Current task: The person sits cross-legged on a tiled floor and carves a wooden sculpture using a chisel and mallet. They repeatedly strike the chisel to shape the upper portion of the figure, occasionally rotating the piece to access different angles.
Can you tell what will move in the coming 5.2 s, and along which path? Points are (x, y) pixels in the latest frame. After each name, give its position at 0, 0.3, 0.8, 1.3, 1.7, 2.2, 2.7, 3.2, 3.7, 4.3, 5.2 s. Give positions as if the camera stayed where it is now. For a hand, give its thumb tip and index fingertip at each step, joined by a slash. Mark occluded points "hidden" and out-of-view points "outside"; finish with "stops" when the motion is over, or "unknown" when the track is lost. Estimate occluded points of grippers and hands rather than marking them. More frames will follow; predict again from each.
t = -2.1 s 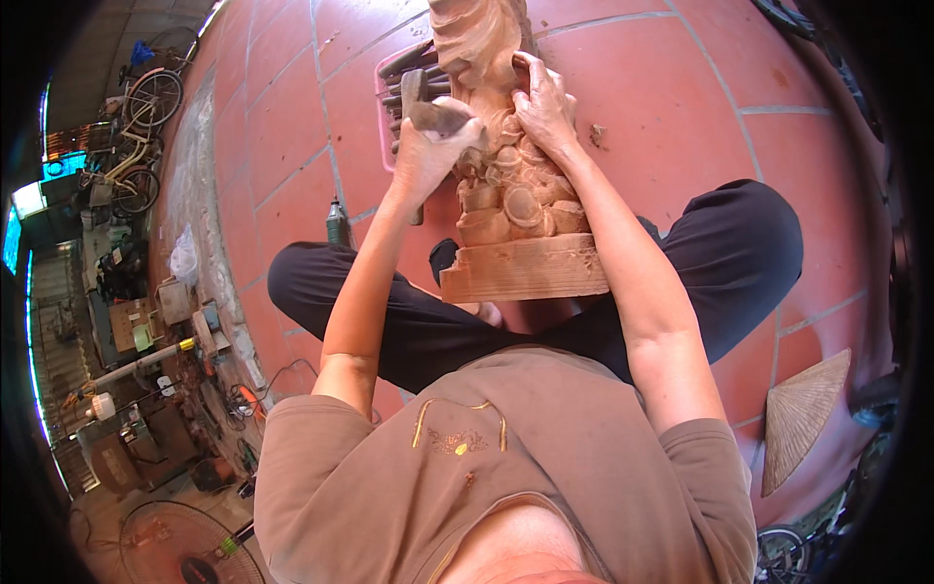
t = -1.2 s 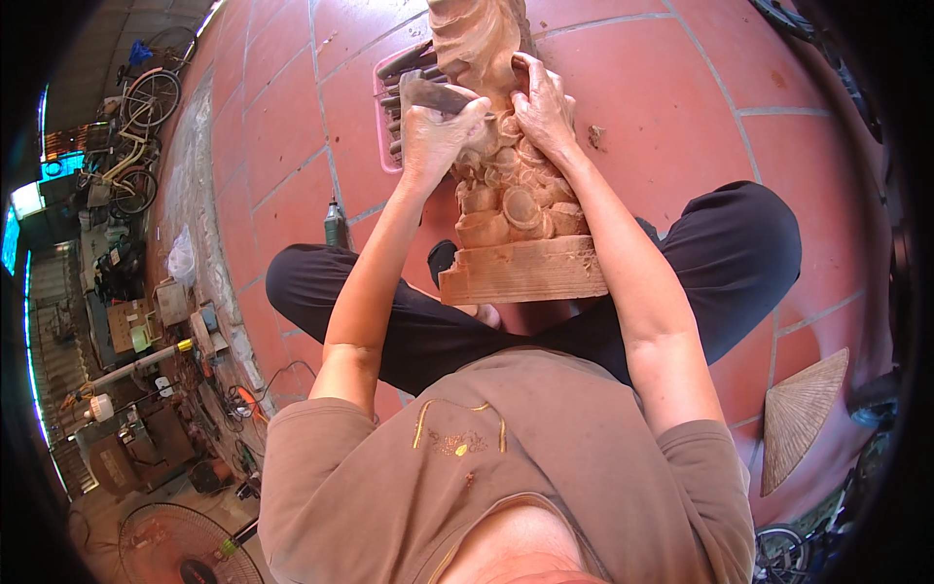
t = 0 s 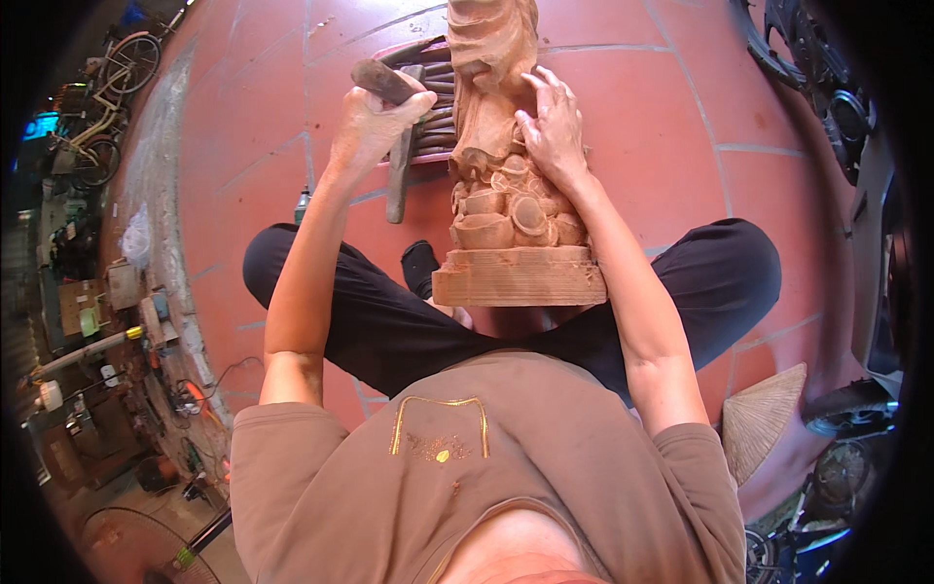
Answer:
carved wooden statue: (504, 153) (508, 148) (497, 150) (488, 144) (502, 138) (503, 135) (514, 136) (516, 133) (506, 129) stops
wooden-handled chisel: (397, 88) (384, 91) (366, 82) (370, 75) (367, 81) (363, 71) (391, 59) (425, 48) (505, 23) (511, 16) (517, 10)
left hand: (434, 97)/(431, 97) (423, 95)/(420, 96) (401, 85)/(397, 84) (404, 82)/(399, 83) (403, 82)/(400, 82) (402, 70)/(403, 66) (428, 61)/(431, 61) (455, 47)/(458, 45) (530, 33)/(524, 32) (533, 27)/(516, 32) (541, 22)/(519, 32)
right hand: (523, 109)/(529, 75) (536, 156)/(521, 136) (508, 182)/(501, 152) (468, 208)/(464, 198) (461, 206)/(453, 184) (492, 121)/(484, 113) (509, 94)/(531, 51) (532, 85)/(538, 61) (508, 91)/(524, 59) stops

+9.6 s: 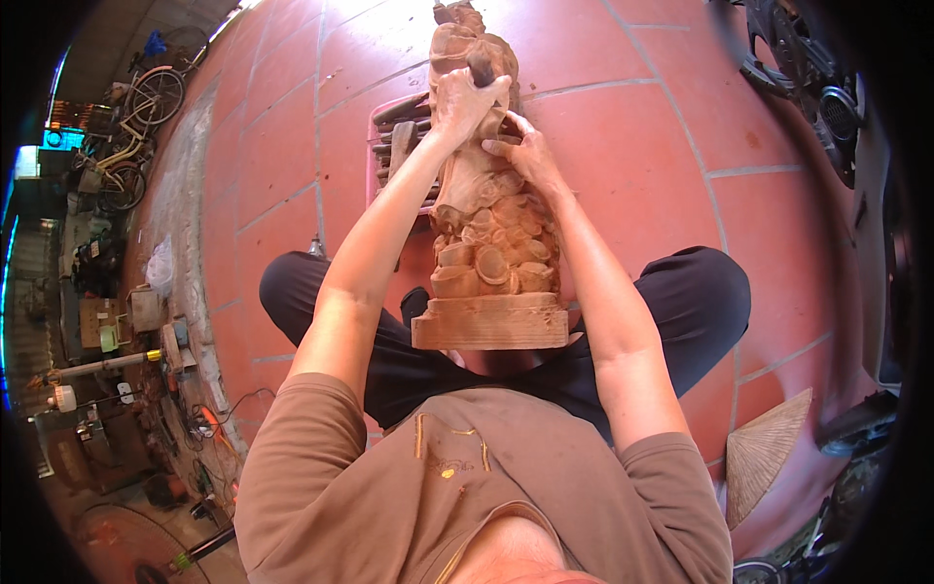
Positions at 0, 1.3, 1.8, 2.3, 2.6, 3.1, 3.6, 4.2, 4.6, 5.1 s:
wooden-handled chisel: (483, 77) (488, 71) (473, 68) (468, 83) (470, 90) (467, 93) (460, 101) (464, 98) (451, 103) (442, 117)
left hand: (504, 81)/(484, 94) (510, 84)/(483, 91) (502, 78)/(488, 89) (494, 87)/(482, 94) (493, 92)/(482, 104) (488, 94)/(476, 105) (486, 102)/(477, 114) (490, 96)/(485, 101) (481, 100)/(477, 106) (474, 112)/(473, 118)

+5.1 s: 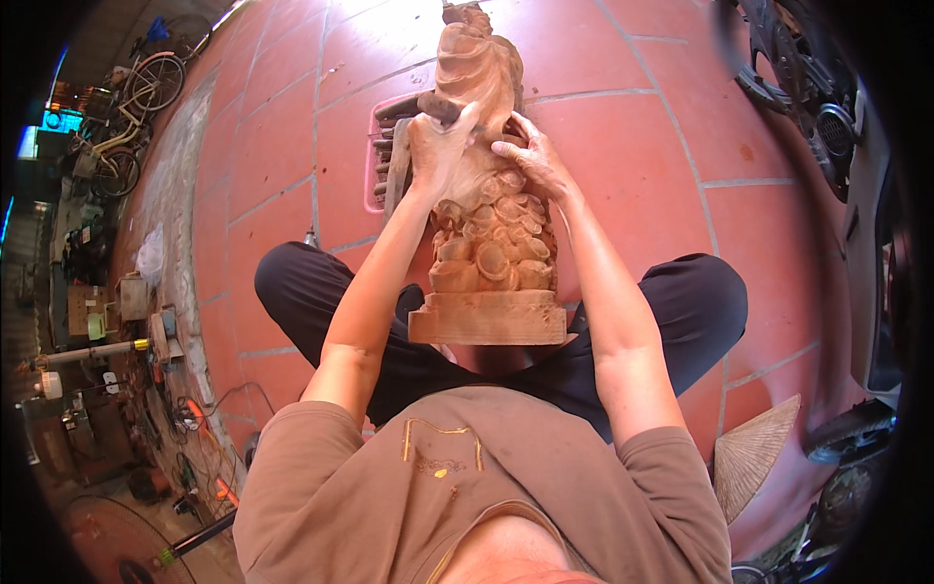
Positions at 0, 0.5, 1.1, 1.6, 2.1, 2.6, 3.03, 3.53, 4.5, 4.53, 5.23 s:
wooden-handled chisel: (448, 114) (399, 127) (391, 127) (432, 131) (564, 99) (533, 96) (546, 83) (550, 77) (533, 78) (537, 80) (551, 85)
left hand: (481, 110)/(478, 117) (426, 123)/(425, 130) (416, 122)/(418, 121) (459, 128)/(445, 121) (466, 160)/(445, 128) (486, 173)/(459, 137) stops
right hand: (494, 145)/(504, 113) (488, 137)/(504, 111) (515, 121)/(522, 106) (471, 152)/(471, 124) (527, 102)/(536, 89) (514, 102)/(516, 95) (522, 87)/(523, 81) (526, 79)/(526, 73) (511, 84)/(524, 87) (514, 88)/(524, 91) (529, 85)/(534, 83)

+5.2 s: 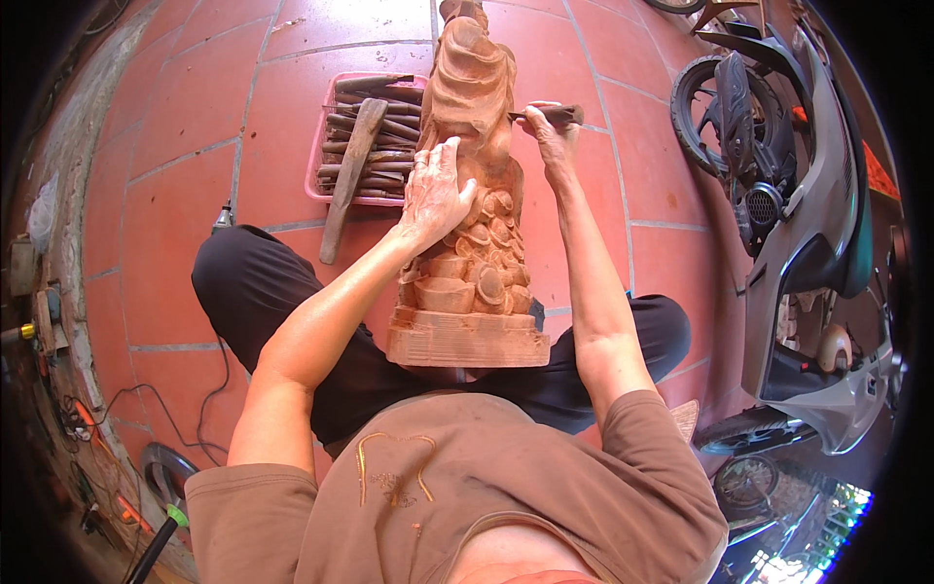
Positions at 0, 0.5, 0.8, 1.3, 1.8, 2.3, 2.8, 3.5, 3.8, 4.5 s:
wooden-handled chisel: (549, 114) (544, 106) (539, 113) (534, 125) (528, 127) (522, 139) (568, 117) (531, 74) (527, 73) (533, 81)
right hand: (528, 107)/(530, 106) (522, 102)/(521, 101) (515, 111)/(515, 109) (511, 121)/(514, 121) (504, 132)/(508, 130) (498, 139)/(503, 135) (544, 110)/(546, 104) (509, 81)/(516, 75) (506, 87)/(510, 80) (510, 85)/(518, 78)

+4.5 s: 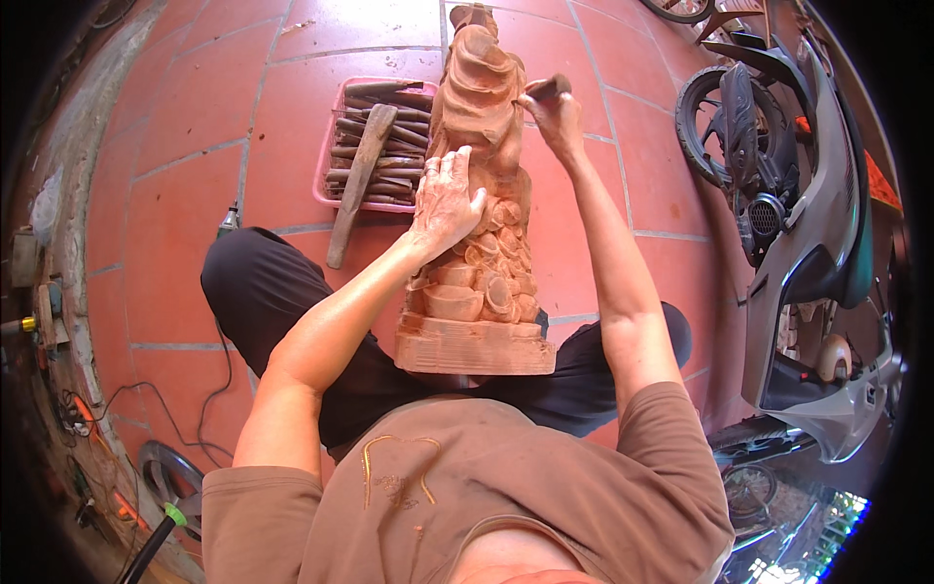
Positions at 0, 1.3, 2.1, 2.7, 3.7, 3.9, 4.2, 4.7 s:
wooden-handled chisel: (543, 92) (546, 135) (550, 137) (546, 133) (550, 149) (547, 135) (540, 151) (543, 134)
right hand: (520, 96)/(528, 89) (528, 122)/(535, 122) (532, 123)/(539, 122) (527, 119)/(534, 118) (529, 133)/(537, 132) (527, 119)/(534, 121) (519, 135)/(526, 136) (523, 119)/(528, 120)

